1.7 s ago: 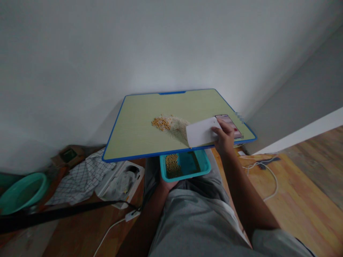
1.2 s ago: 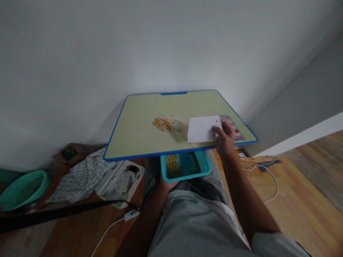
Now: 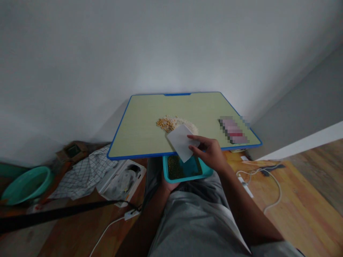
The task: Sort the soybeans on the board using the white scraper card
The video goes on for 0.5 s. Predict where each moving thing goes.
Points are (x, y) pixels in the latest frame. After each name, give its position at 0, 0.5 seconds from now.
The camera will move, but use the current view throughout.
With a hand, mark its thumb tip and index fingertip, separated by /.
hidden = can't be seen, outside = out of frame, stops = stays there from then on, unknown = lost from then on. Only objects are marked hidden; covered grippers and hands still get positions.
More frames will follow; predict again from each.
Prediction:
white scraper card: (183, 143) (194, 142)
right hand: (189, 147)/(186, 137) (200, 147)/(198, 137)

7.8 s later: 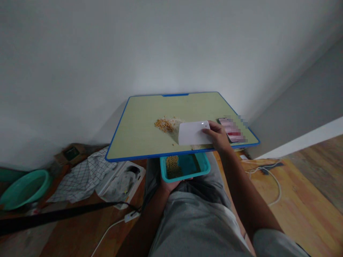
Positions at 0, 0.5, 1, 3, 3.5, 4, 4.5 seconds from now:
white scraper card: (195, 133) (201, 134) (207, 136) (207, 135) (187, 133) (190, 139) (191, 122)
right hand: (202, 131)/(202, 127) (210, 131)/(210, 128) (216, 133)/(216, 130) (215, 133)/(216, 130) (194, 131)/(193, 129) (196, 135)/(195, 133) (198, 126)/(202, 121)

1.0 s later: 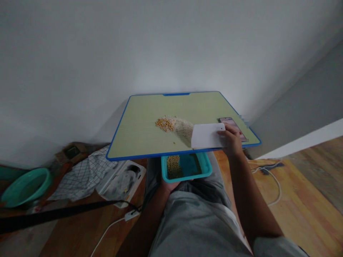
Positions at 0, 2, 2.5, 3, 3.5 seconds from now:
white scraper card: (208, 136) (208, 135) (188, 132) (191, 138) (193, 122)
right hand: (217, 133)/(218, 130) (217, 133)/(217, 130) (195, 131)/(194, 128) (197, 135)/(197, 132) (199, 125)/(204, 121)

